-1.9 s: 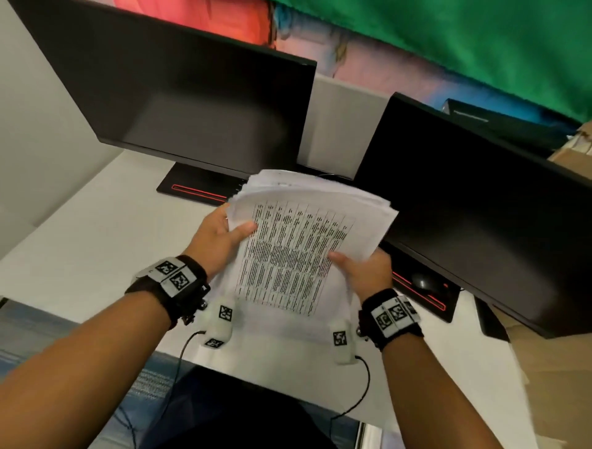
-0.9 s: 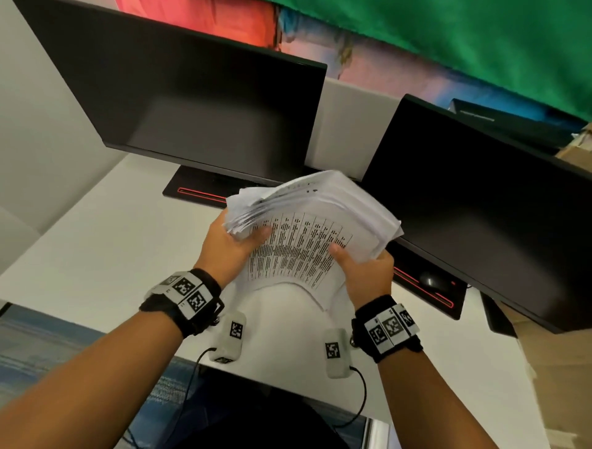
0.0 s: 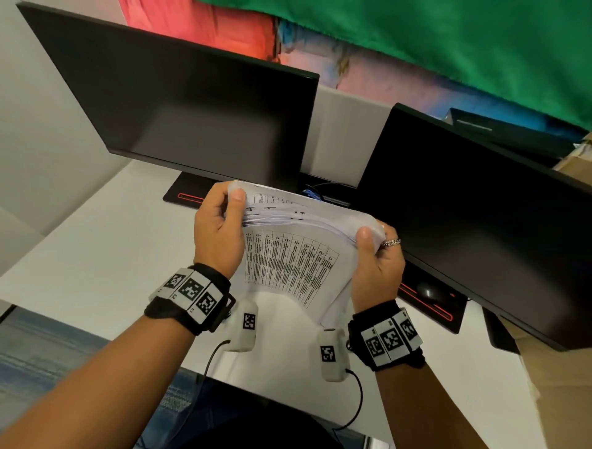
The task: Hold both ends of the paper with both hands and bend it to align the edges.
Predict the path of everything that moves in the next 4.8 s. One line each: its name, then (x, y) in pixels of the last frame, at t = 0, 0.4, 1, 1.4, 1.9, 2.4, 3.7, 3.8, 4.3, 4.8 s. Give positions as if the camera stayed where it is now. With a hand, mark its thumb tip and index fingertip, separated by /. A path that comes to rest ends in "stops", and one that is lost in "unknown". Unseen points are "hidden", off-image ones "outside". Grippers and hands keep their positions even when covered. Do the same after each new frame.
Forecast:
stack of printed white paper: (296, 248) (295, 253) (289, 256) (292, 261) (292, 262) (299, 261) (300, 258) (300, 258) (302, 260) (285, 236)
left hand: (238, 190)/(248, 202) (241, 188)/(248, 191) (243, 189)/(248, 190) (252, 205)/(262, 207) (247, 210)/(250, 196) (276, 251)/(259, 218) (263, 209)/(262, 196) (260, 207)/(265, 199) (269, 223)/(270, 208) (237, 214)/(233, 211)
right hand: (366, 230)/(363, 222) (368, 232)/(361, 222) (355, 235)/(363, 228) (330, 252)/(349, 241) (328, 253)/(344, 247) (341, 250)/(361, 240) (371, 237)/(376, 232) (370, 234)/(372, 230) (338, 254)/(352, 250) (348, 236)/(401, 206)

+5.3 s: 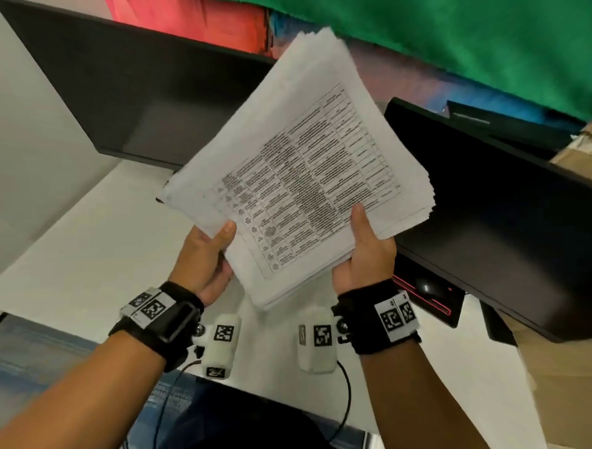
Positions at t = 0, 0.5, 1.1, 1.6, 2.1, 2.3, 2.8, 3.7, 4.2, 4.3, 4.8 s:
stack of printed white paper: (301, 176) (312, 247) (313, 258) (315, 250) (308, 259) (309, 259) (308, 256) (308, 260) (312, 265) stops
left hand: (237, 228)/(240, 208) (267, 219)/(266, 203) (266, 228)/(264, 214) (275, 232)/(262, 216) (258, 208)/(256, 203) (260, 207)/(258, 200) (277, 202)/(278, 199) (276, 203)/(270, 195) (275, 240)/(271, 226) (283, 248)/(272, 226) (283, 253)/(270, 221)
right hand: (351, 209)/(357, 206) (361, 246)/(368, 233) (360, 267)/(369, 257) (356, 270)/(363, 262) (364, 249)/(372, 241) (375, 248)/(383, 245) (378, 236)/(377, 231) (374, 239)/(370, 239) (365, 276)/(412, 235) (355, 283)/(401, 236) (361, 265)/(380, 249)

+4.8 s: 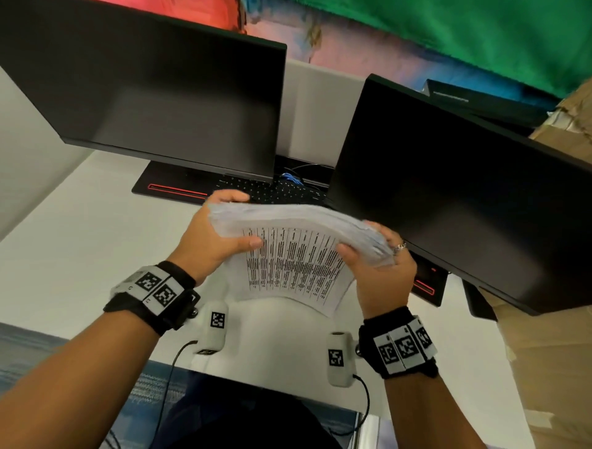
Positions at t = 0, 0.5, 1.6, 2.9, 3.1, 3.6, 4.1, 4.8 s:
stack of printed white paper: (294, 255) (287, 227) (293, 255) (289, 269) (293, 260) stops
left hand: (263, 240)/(249, 208) (292, 204)/(271, 204) (247, 256)/(244, 246) (243, 270)/(232, 256) (241, 261)/(236, 253) (229, 225)/(218, 214) (248, 238)/(224, 213) (237, 237)/(217, 222)
right hand: (343, 249)/(361, 232) (307, 229)/(318, 195) (328, 271)/(344, 258) (328, 275)/(339, 264) (334, 273)/(350, 259) (347, 258)/(344, 251) (333, 262)/(360, 246) (342, 254)/(364, 244)

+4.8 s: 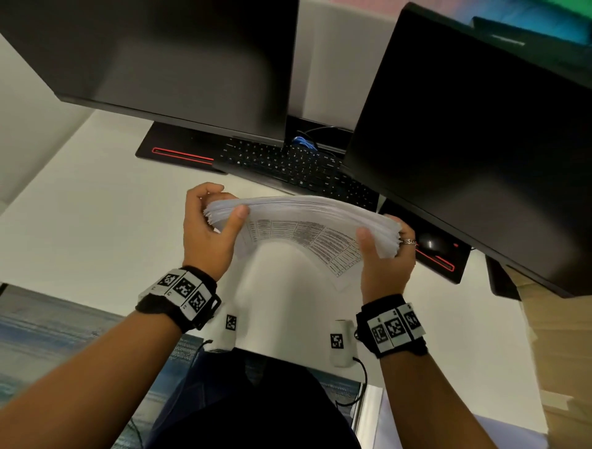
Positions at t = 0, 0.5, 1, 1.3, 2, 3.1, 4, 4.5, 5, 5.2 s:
stack of printed white paper: (301, 230) (303, 222) (306, 221) (308, 220) (299, 245) (297, 243) (299, 245) (300, 240) stops
left hand: (244, 207)/(221, 190) (238, 182)/(228, 169) (239, 179)/(231, 172) (260, 196)/(252, 191) (227, 204)/(226, 195) (228, 197)/(236, 196) (226, 197)/(237, 198) (219, 192)/(231, 193) stops
right hand: (358, 227)/(384, 217) (372, 226)/(380, 214) (377, 232)/(395, 207) (355, 226)/(379, 218) (379, 242)/(380, 224) (371, 238)/(372, 234) (380, 227)/(384, 222) (389, 225)/(391, 217) (389, 226)/(388, 220) (396, 230)/(391, 221)

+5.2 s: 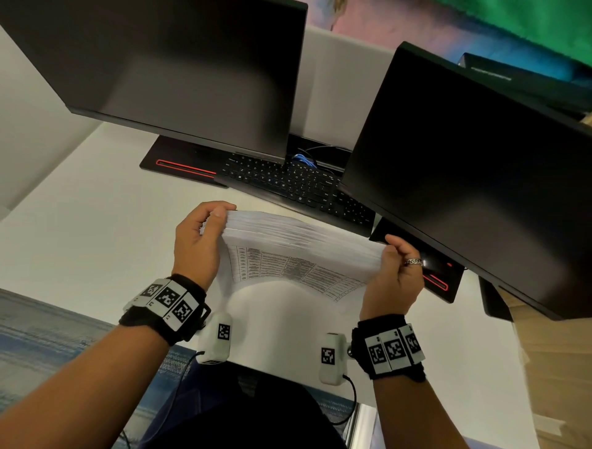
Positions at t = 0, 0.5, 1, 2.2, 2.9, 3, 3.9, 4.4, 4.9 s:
stack of printed white paper: (299, 256) (297, 255) (299, 255) (297, 251) (271, 224) (270, 216) (292, 229) (291, 221) (290, 221)
left hand: (218, 209)/(234, 210) (218, 211)/(228, 205) (215, 213)/(237, 211) (246, 233)/(239, 219) (282, 182)/(276, 169) (284, 168)/(289, 148) (262, 223)/(232, 186) (239, 173)/(239, 155) (237, 171)/(239, 154)
right hand: (390, 249)/(386, 239) (376, 248)/(387, 235) (383, 248)/(387, 235) (373, 243)/(376, 234) (293, 225)/(303, 204) (298, 214)/(308, 199) (320, 239)/(359, 208) (363, 210)/(364, 201) (323, 228)/(358, 206)

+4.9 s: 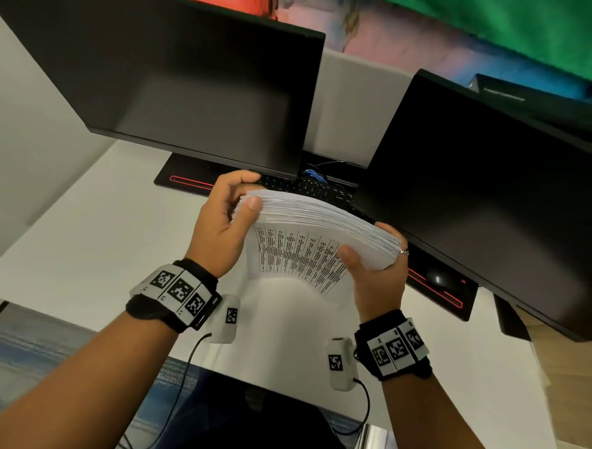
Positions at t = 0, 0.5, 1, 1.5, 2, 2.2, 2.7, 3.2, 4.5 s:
stack of printed white paper: (308, 243) (309, 249) (310, 252) (311, 251) (309, 246) (308, 246) (305, 243) (299, 239) (311, 263)
left hand: (256, 195)/(259, 178) (273, 238)/(276, 211) (280, 237)/(262, 211) (258, 204)/(268, 196) (240, 191)/(260, 182) (279, 223)/(254, 181) (282, 216)/(277, 201) (260, 230)/(253, 217) (253, 232)/(252, 220)
right hand: (340, 249)/(374, 227) (346, 248)/(359, 236) (343, 255)/(380, 225) (383, 243)/(384, 227) (352, 247)/(383, 224) (344, 249)/(365, 235) (355, 242)/(371, 230) (336, 230)/(342, 224) (381, 261)/(391, 255)

